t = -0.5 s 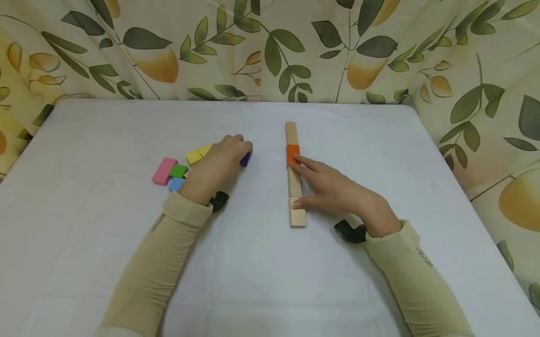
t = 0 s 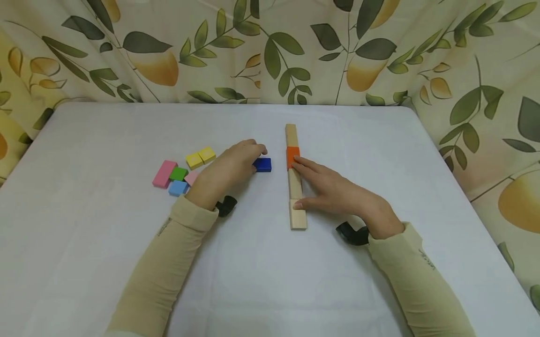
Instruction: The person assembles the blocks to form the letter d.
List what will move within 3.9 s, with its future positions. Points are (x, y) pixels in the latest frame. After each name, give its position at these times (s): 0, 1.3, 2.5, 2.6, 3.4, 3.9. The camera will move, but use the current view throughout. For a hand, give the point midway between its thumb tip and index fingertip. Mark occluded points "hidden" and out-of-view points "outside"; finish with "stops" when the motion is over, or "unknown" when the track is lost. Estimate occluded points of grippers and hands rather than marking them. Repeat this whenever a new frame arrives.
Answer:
dark blue block: (260, 165) (276, 163) stops
small yellow block: (207, 154) (207, 154) (213, 155) (213, 156) (219, 160) (236, 166)
left hand: (271, 163) (283, 165) (230, 155) (227, 155) (230, 155) (249, 164)

